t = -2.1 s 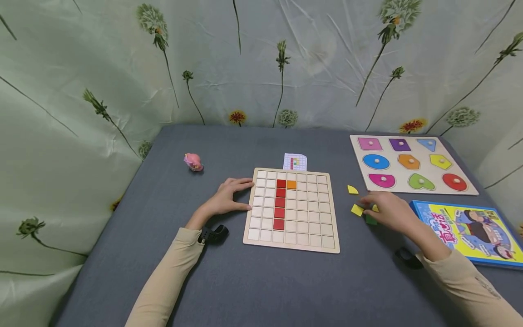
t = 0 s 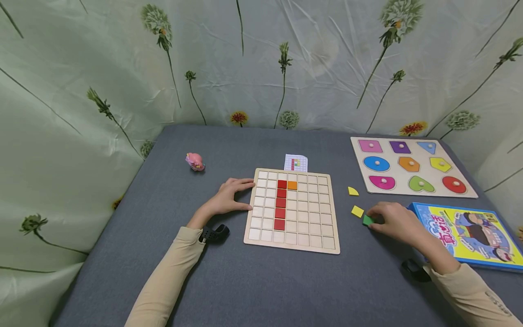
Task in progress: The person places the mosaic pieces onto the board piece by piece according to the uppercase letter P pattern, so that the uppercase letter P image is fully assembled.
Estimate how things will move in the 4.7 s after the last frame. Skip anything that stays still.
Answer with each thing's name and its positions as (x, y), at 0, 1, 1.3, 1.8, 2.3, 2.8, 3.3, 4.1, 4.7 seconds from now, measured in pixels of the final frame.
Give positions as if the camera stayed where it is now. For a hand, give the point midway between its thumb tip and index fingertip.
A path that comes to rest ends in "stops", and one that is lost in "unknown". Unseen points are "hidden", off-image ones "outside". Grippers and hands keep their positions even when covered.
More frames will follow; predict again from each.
green square tile: (368, 221) (352, 216) (343, 215) (332, 211) (321, 208) (313, 207) (305, 207) (298, 206) (291, 204)
right hand: (366, 223) (350, 218) (343, 217) (331, 214) (320, 210) (310, 209) (303, 209) (296, 208) (289, 208)

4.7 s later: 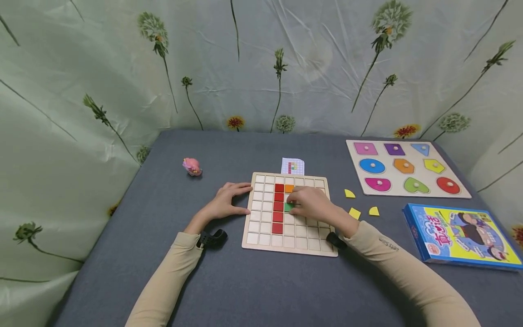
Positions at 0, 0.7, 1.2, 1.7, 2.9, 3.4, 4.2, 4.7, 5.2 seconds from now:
yellow quarter-circle tile: (349, 193) (349, 193) hidden hidden (349, 194) (347, 195) (338, 192) (325, 191) (313, 190)
right hand: (287, 211) (302, 203) (318, 199) (332, 196) (345, 196) (345, 196) (336, 192) (324, 191) (309, 191)

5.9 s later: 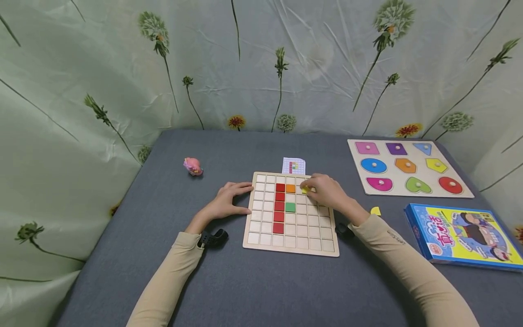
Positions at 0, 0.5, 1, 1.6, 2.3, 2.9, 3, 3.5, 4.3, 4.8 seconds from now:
right hand: (301, 192) (298, 192) (301, 193) (309, 200) (326, 205) (343, 206) (346, 207) (356, 210) (353, 214) (351, 213)

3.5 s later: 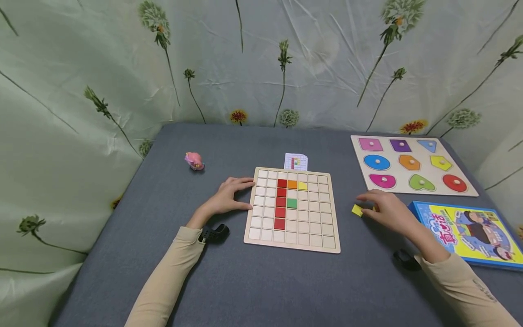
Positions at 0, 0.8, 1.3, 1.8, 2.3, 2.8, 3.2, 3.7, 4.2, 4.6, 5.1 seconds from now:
yellow square tile: (357, 210) (357, 209) (355, 209) (349, 206) (341, 200) (333, 198) (328, 196) (321, 196) (314, 195) (310, 195) (306, 195)
right hand: (358, 207) (355, 211) (354, 210) (348, 207) (340, 202) (331, 199) (326, 197) (318, 196) (311, 196) (307, 197) (304, 197)

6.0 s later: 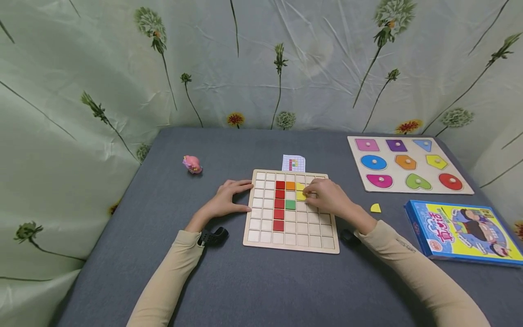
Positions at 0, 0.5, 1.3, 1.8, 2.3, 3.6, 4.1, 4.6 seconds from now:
yellow quarter-circle tile: (376, 208) (376, 208) (376, 208) (376, 208) (375, 208) (370, 212) (362, 210) (349, 208)
right hand: (302, 198) (322, 200) (352, 203) (365, 206) (371, 210) (367, 214) (360, 211) (348, 209)

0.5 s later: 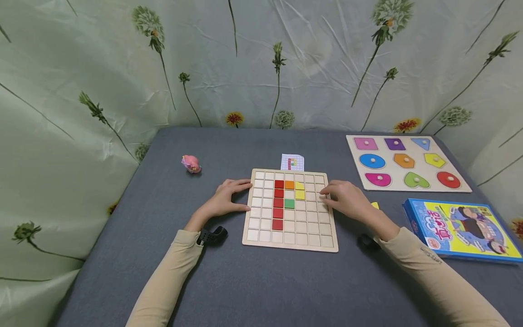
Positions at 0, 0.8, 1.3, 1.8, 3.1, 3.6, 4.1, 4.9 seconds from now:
yellow quarter-circle tile: (375, 205) (375, 205) (375, 205) (374, 206) (368, 210) (360, 209) (348, 207) (323, 204)
right hand: (321, 199) (350, 201) (364, 205) (370, 209) (365, 212) (359, 210) (346, 208) (321, 206)

